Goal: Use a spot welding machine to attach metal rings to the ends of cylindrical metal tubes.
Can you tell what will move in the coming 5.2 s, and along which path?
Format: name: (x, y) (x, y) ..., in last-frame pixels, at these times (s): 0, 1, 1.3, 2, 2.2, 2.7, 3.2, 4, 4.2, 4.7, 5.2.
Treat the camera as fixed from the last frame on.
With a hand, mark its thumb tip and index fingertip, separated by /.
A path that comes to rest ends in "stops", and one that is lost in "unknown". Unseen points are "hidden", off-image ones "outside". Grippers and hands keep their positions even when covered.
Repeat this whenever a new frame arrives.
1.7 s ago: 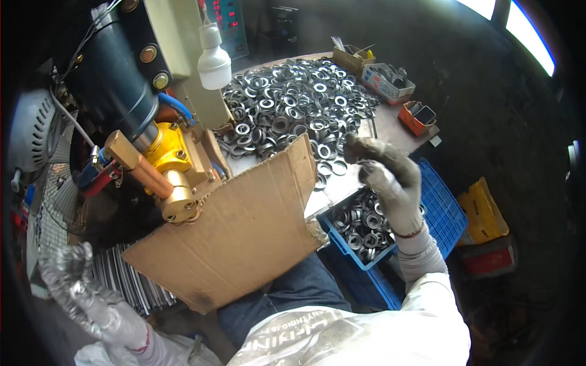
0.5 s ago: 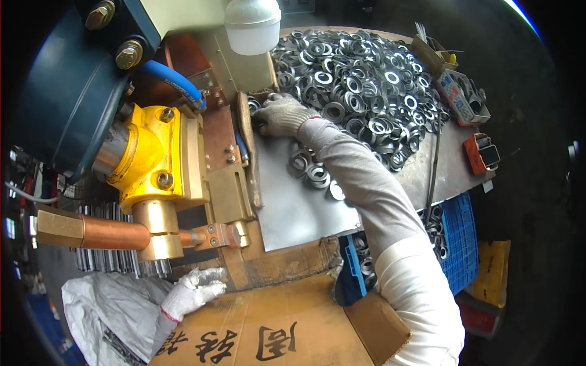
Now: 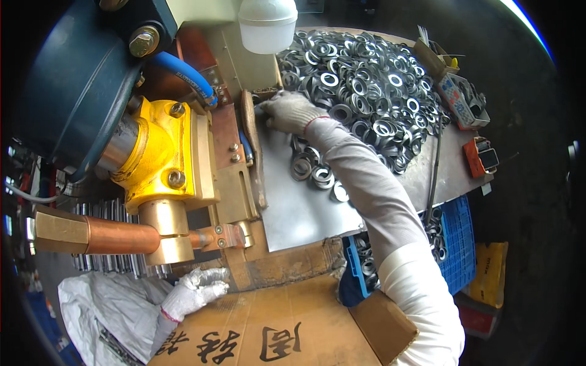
left hand: (222, 291)/(225, 279) (202, 278)/(200, 262) (195, 263)/(189, 249) (207, 262)/(197, 250) (208, 264)/(198, 252) (209, 269)/(202, 256) (214, 275)/(206, 260) (216, 270)/(208, 254) (215, 272)/(208, 255) (191, 267)/(181, 250) (170, 253)/(158, 239)
right hand: (274, 124)/(265, 113) (361, 181)/(381, 161) (323, 161)/(343, 136) (309, 150)/(309, 124) (290, 176)/(293, 142) (323, 205)/(327, 184) (302, 187)/(302, 166) (203, 291)/(198, 265) (204, 290)/(199, 265) (217, 284)/(207, 239) (333, 222)/(336, 206)

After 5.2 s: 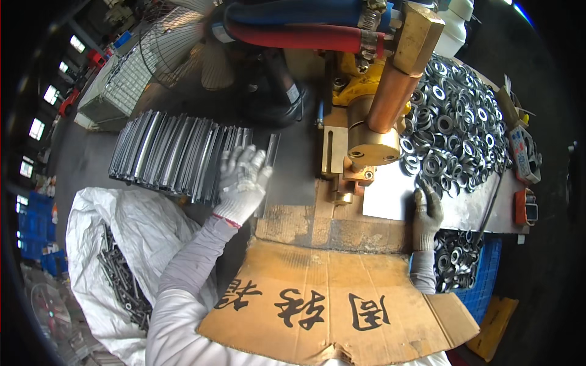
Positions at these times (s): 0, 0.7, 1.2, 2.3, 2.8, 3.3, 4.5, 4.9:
steel ring: hidden hidden hidden hidden (433, 177) (416, 189) (425, 191) (423, 189)
left hand: (267, 172)/(259, 155) (264, 167)/(256, 152) (232, 157)/(222, 145) (274, 170)/(269, 152) (279, 183)/(277, 165) (278, 173)/(274, 166) (294, 169)/(285, 149) (293, 168)/(284, 149)
right hand: (419, 192)/(425, 181) (417, 188)/(422, 179) (416, 188)/(422, 178) (419, 189)/(425, 179) (430, 182)/(435, 168) (433, 186)/(429, 180) (432, 192)/(435, 180) (430, 190)/(437, 179)

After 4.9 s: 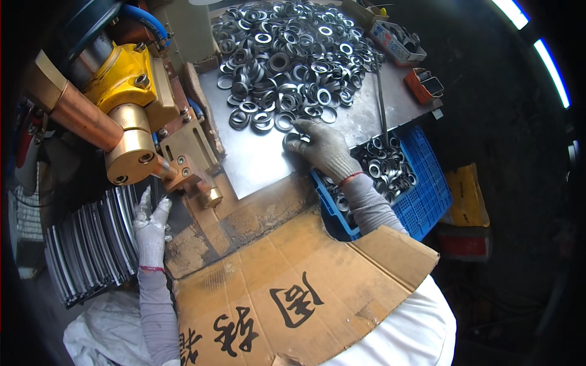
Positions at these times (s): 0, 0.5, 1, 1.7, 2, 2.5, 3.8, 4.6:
steel ring: (292, 142) (290, 143) (281, 149) (247, 157) (222, 165) hidden (208, 190) (207, 192)
curved metal strip: (156, 190) (154, 193) (158, 188) (166, 195) (175, 196) (173, 198) (183, 204) (161, 227)
left hand: (167, 202)/(154, 190) (164, 201)/(151, 190) (166, 204)/(158, 189) (178, 208)/(160, 176) (183, 213)/(165, 183) (178, 211)/(166, 181) (175, 223)/(170, 206) (159, 220)/(147, 211)
right hand: (299, 138)/(301, 124) (298, 141)/(296, 130) (290, 162)/(282, 146) (255, 176)/(249, 149) (228, 188)/(218, 148) (212, 196)/(203, 164) (208, 202)/(199, 164) (206, 196)/(198, 169)

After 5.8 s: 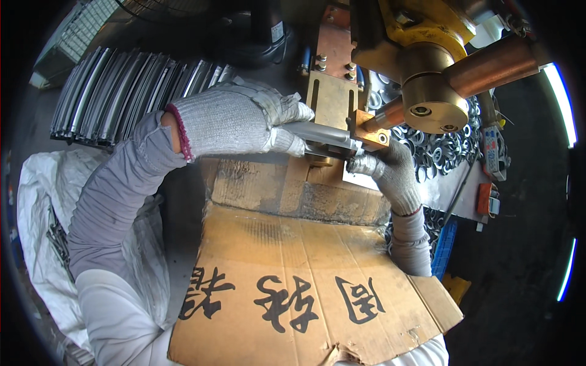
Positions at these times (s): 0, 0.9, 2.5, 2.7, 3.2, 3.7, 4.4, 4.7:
steel ring: (353, 153) hidden (274, 199) (243, 184) hidden hidden hidden hidden
curved metal strip: (309, 151) (316, 150) (265, 131) (262, 138) hidden hidden hidden hidden
curved metal strip: (302, 129) (307, 128) (282, 128) (274, 122) (289, 116) (311, 137) stops
steel ring: hidden hidden (390, 148) (377, 151) (379, 150) (375, 159) (379, 156) (371, 156)
left hand: (298, 151)/(298, 114) (301, 148)/(305, 112) (289, 118)/(295, 112) (282, 128)/(282, 111) (289, 127)/(300, 99) (305, 135)/(309, 109) (302, 134)/(306, 116) (302, 133)/(306, 117)
right hand: (350, 168)/(354, 135) (348, 166)/(351, 132) (391, 158)/(391, 143) (384, 171)/(378, 153) (386, 162)/(383, 146) (390, 161)/(384, 150) (375, 165)/(381, 146) (376, 156)/(379, 142)

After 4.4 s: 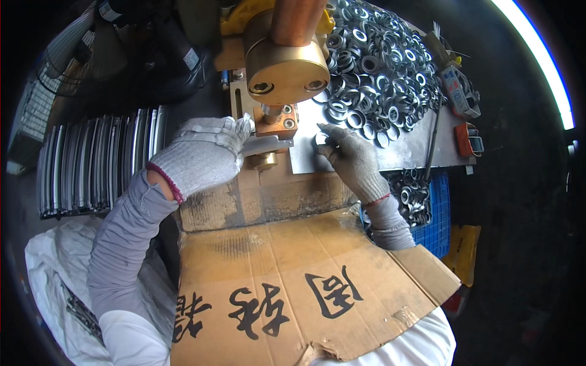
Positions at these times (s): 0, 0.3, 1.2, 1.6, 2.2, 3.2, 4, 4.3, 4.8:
curved metal strip: hidden hidden hidden hidden hidden (253, 151) (236, 158) stops
curved metal strip: (249, 146) (249, 146) (248, 147) (248, 146) (242, 147) (238, 136) (235, 142) (228, 142) (235, 150)
steel ring: (321, 139) (313, 142) (318, 145) (300, 140) (283, 147) hidden hidden (279, 150) (295, 149)
steel ring: hidden hidden hidden hidden hidden hidden (340, 116) (338, 113) (321, 147)
left hand: (234, 148)/(236, 129) (233, 147)/(236, 130) (230, 147)/(232, 132) (229, 145)/(233, 132) (225, 145)/(235, 125) (246, 155)/(230, 143) (238, 171)/(224, 134) (224, 167)/(216, 125) (222, 173)/(223, 132)
right hand: (320, 149)/(321, 129) (317, 140)/(317, 126) (320, 155)/(325, 144) (301, 164)/(301, 133) (283, 161)/(279, 124) (279, 162)/(281, 122) (282, 159)/(282, 125) (340, 111)/(342, 93) (328, 152)/(324, 134)

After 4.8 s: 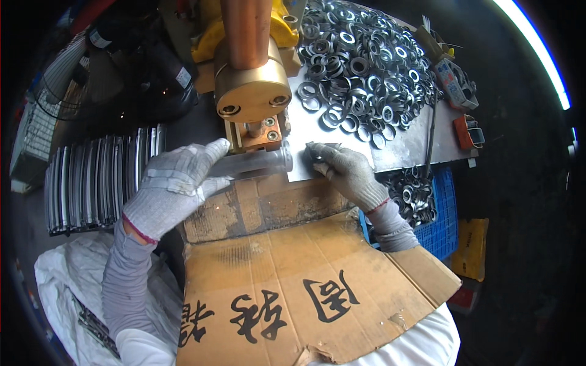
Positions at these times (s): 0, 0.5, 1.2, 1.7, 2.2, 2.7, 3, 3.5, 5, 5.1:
curved metal strip: (231, 170) (65, 326) hidden hidden hidden hidden hidden hidden hidden hidden
curved metal strip: (229, 163) (61, 320) hidden hidden hidden hidden hidden hidden hidden hidden
steel ring: (313, 154) (315, 153) (310, 149) (317, 150) (291, 145) (274, 155) (274, 154) (273, 154) (266, 161) (265, 160)
curved metal strip: hidden (160, 171) (187, 173) (191, 147) (223, 159) (225, 156) (224, 156) (224, 155) (206, 182) (206, 180)
curved metal strip: hidden hidden (153, 142) (153, 142) (153, 142) (153, 142) (153, 142) (153, 142) (156, 163) (178, 170)
left hand: (219, 186)/(217, 146) (73, 300)/(55, 302) (193, 186)/(187, 172) (188, 158)/(187, 135) (230, 174)/(223, 143) (221, 176)/(218, 139) (221, 174)/(217, 137) (227, 172)/(213, 141) (167, 176)/(161, 164) (183, 191)/(176, 176)
right hand: (322, 158)/(317, 140) (321, 166)/(316, 143) (314, 166)/(313, 140) (328, 162)/(320, 133) (295, 169)/(292, 129) (272, 168)/(268, 131) (271, 173)/(267, 133) (274, 170)/(270, 134) (271, 166)/(267, 138) (270, 167)/(266, 137)

